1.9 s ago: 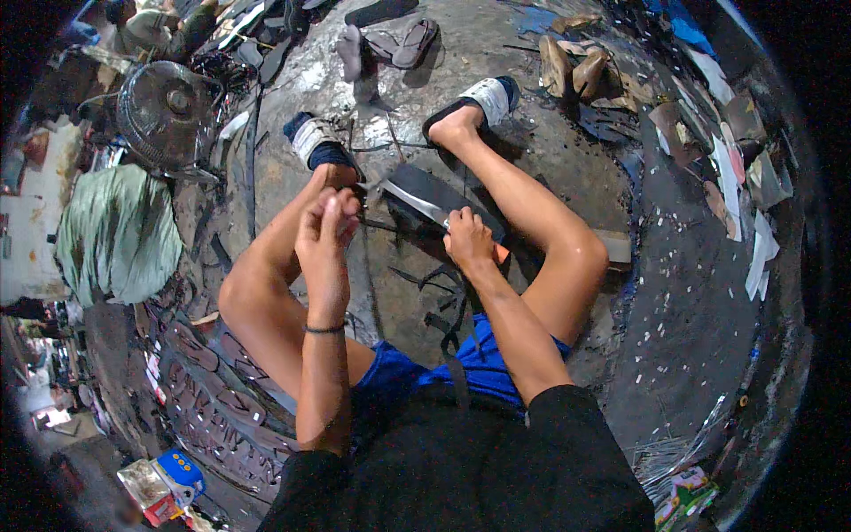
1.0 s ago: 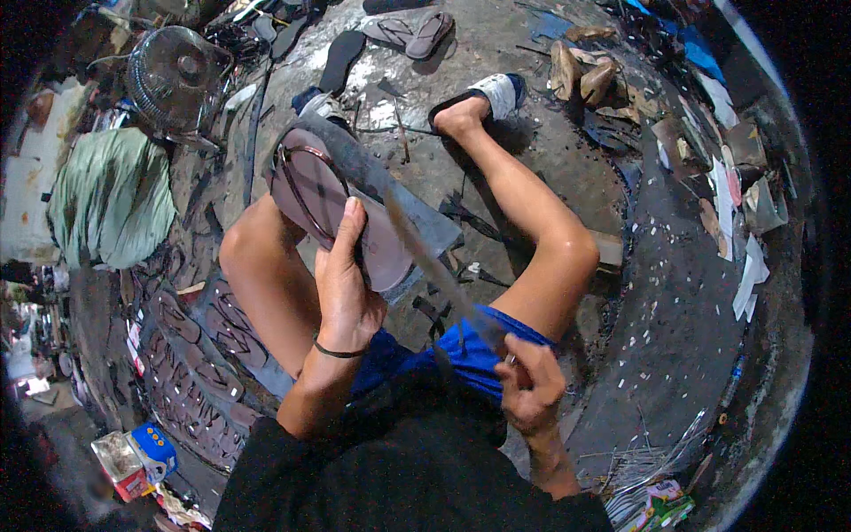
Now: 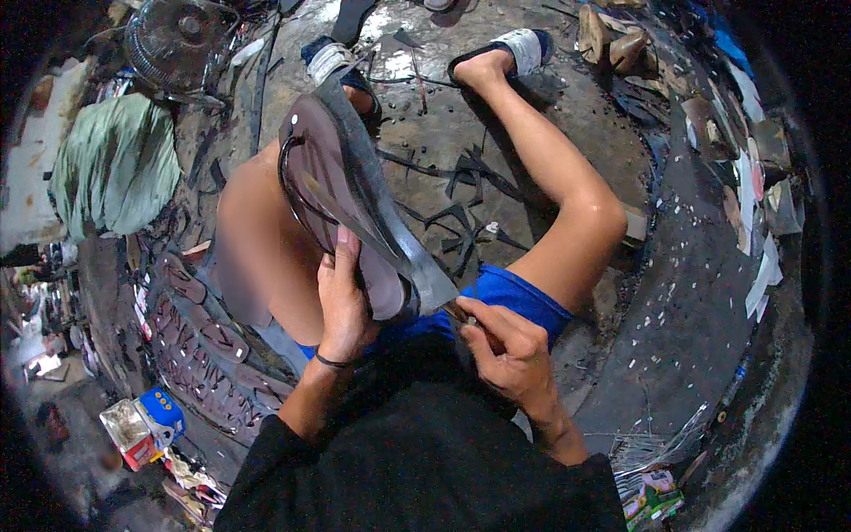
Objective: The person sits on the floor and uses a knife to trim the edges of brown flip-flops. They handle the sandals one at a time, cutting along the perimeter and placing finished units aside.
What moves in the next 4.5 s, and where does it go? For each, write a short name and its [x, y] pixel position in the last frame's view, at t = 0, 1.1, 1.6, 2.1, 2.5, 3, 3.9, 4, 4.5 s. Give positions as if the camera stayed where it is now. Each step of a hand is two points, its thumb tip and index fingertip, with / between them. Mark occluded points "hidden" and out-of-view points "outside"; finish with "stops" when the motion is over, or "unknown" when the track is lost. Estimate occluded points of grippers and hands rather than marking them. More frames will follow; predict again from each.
long knife with orange handle: [415, 277] [399, 137] [389, 308] [351, 224] [326, 197] [396, 144] [704, 157] [596, 215] [469, 218]
single brown flip-flop: [346, 206] [360, 277] [338, 314] [346, 315] [340, 312] [339, 268] [389, 106] [382, 120] [368, 142]
left hand: [341, 225]/[365, 225] [339, 230]/[331, 201] [264, 215]/[281, 195] [303, 223]/[301, 198] [280, 221]/[296, 198] [304, 205]/[291, 174] [445, 141]/[439, 117] [415, 118]/[424, 103] [383, 140]/[400, 125]
right hand: [467, 330]/[466, 300] [400, 232]/[401, 217] [450, 356]/[455, 331] [426, 282]/[430, 249] [392, 232]/[393, 214] [427, 194]/[413, 189] [669, 223]/[666, 200] [600, 253]/[609, 232] [488, 310]/[499, 288]

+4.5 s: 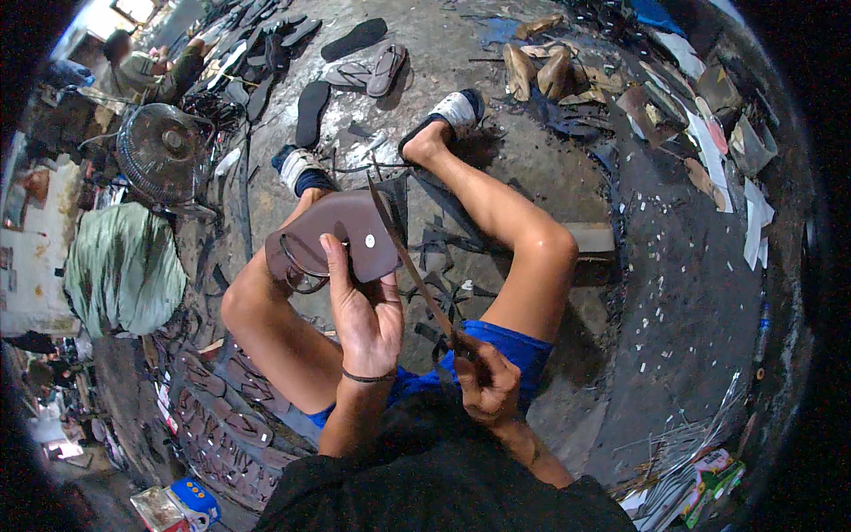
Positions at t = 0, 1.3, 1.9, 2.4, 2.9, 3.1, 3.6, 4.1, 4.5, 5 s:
long knife with orange handle: [423, 286] [433, 366] [369, 319] [400, 281] [392, 344] [384, 339] [330, 313] [298, 255] [403, 286] [419, 343]
single brown flip-flop: [335, 239] [325, 310] [342, 344] [319, 355] [323, 375] [334, 366] [360, 361] [300, 313] [340, 278] [346, 300]
left hand: [328, 245]/[343, 228] [328, 319]/[342, 301] [360, 383]/[360, 367] [285, 284]/[302, 277] [308, 329]/[324, 313] [337, 344]/[349, 332] [385, 346]/[384, 324] [347, 377]/[366, 354] [331, 270]/[365, 252] [359, 317]/[385, 305]
right hand: [459, 358]/[464, 338] [491, 409]/[494, 387] [413, 350]/[416, 329] [455, 346]/[456, 324] [468, 369]/[468, 343] [472, 359]/[469, 330] [394, 308]/[385, 285] [412, 326]/[397, 272] [470, 354]/[481, 337] [476, 397]/[483, 375]

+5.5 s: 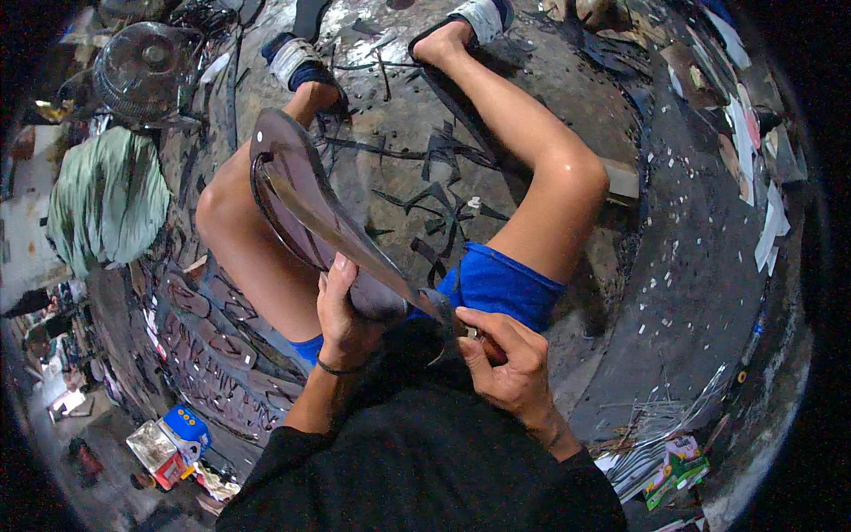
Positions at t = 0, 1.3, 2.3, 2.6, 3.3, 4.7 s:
long knife with orange handle: [399, 283] [655, 88] hidden hidden hidden hidden
long rubber sheet with a row of brown flip-flops: [206, 366] [206, 366] [268, 386] [278, 410] [227, 418] [109, 251]
narrow rubber strip with a few flip-flops: [219, 335] [245, 336] [218, 235] stops
left hand: [342, 259]/[361, 242] [311, 404]/[307, 423] [384, 441]/[402, 435] [386, 461]/[393, 447] [349, 409]/[360, 386] [191, 304]/[226, 242]
right hand: [461, 339]/[466, 313] [501, 162]/[513, 147] [481, 196]/[494, 181] [383, 188]/[403, 166] [264, 420]/[266, 401] unknown

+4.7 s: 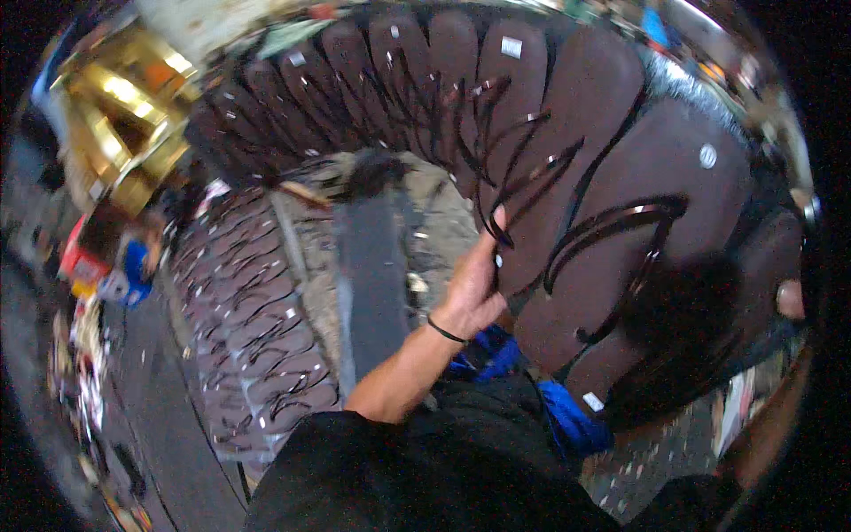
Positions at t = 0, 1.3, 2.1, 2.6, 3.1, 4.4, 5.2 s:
long rubber sheet with a row of brown flip-flops: [465, 120] [630, 225] [633, 231] [632, 241] [641, 208] [651, 170] [636, 190]
left hand: [491, 209]/[519, 213] [457, 299]/[460, 301] [498, 257]/[495, 268] [501, 207]/[498, 217] [483, 178]/[482, 183] [483, 178]/[491, 179] [587, 235]/[601, 227]
right hand: [774, 284]/[765, 190] [671, 308]/[666, 311] [662, 328]/[661, 333] [660, 331]/[655, 344] [660, 300]/[664, 311] [701, 213]/[697, 218] [626, 249]/[631, 266]

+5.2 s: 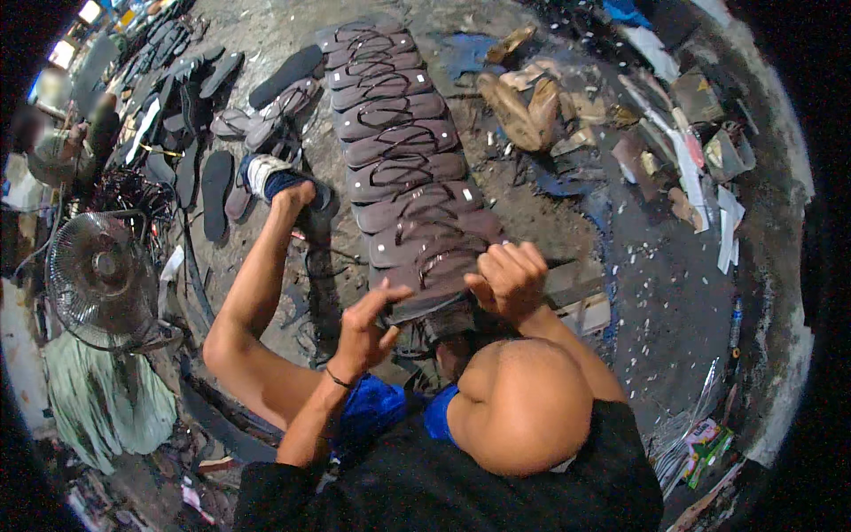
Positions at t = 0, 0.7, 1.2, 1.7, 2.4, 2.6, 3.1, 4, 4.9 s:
long knife with orange handle: hidden hidden hidden hidden hidden hidden hidden [579, 346] [582, 279]
long rubber sheet with a row of brown flip-flops: [399, 153] [385, 145] [413, 150] [402, 151] [405, 134] [405, 141] [393, 106] [444, 146] [444, 146]
sharpening stone on a wooden block: [585, 317] [585, 317] [585, 317] [585, 317] [585, 317] [585, 317] [585, 317] [585, 317] [565, 244]
left hand: [398, 317]/[404, 290] [371, 216]/[367, 231] [370, 245]/[369, 242] [340, 174]/[341, 196] [372, 194]/[366, 215] [388, 240]/[371, 224] [361, 142]/[340, 126] [520, 350]/[543, 306] [509, 267]/[530, 222]
right hand: [464, 276]/[489, 270] [458, 135]/[489, 112] [476, 194]/[480, 202] [458, 233]/[480, 227] [461, 212]/[474, 208] [472, 175]/[476, 179] [449, 117]/[453, 123] [561, 385]/[579, 380] [558, 287]/[547, 291]

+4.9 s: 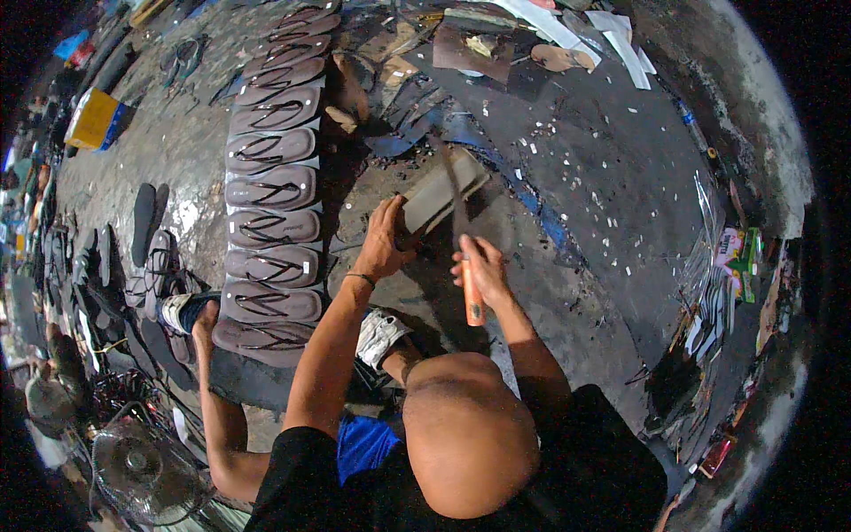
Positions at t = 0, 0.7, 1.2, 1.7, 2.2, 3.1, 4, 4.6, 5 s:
long knife with orange handle: [463, 229] [460, 233] [470, 212] [441, 240] [439, 258] [338, 399] [221, 372] [318, 323] [312, 330]
long rubber sheet with a row of brown flip-flops: [273, 193] [273, 193] [273, 193] [274, 218] [275, 189] [252, 260] [261, 250] [258, 229] [224, 265]
wide gray rubber offcut: hidden hidden hidden hidden hidden hidden [204, 503] [179, 491] [179, 491]
left hand: [410, 249]/[396, 197] [404, 245]/[379, 205] [314, 410]/[302, 409] [313, 407]/[310, 409] [261, 351]/[274, 349] [268, 432]/[287, 434] [268, 509]/[259, 505] [318, 370]/[323, 368] [241, 392]/[245, 378]
right hand: [464, 237]/[460, 245] [464, 245]/[465, 255] [473, 243]/[476, 215] [459, 277]/[459, 254] [474, 256]/[470, 242] [385, 430]/[375, 405] [239, 390]/[241, 377] [360, 385]/[356, 373] [364, 398]/[359, 382]

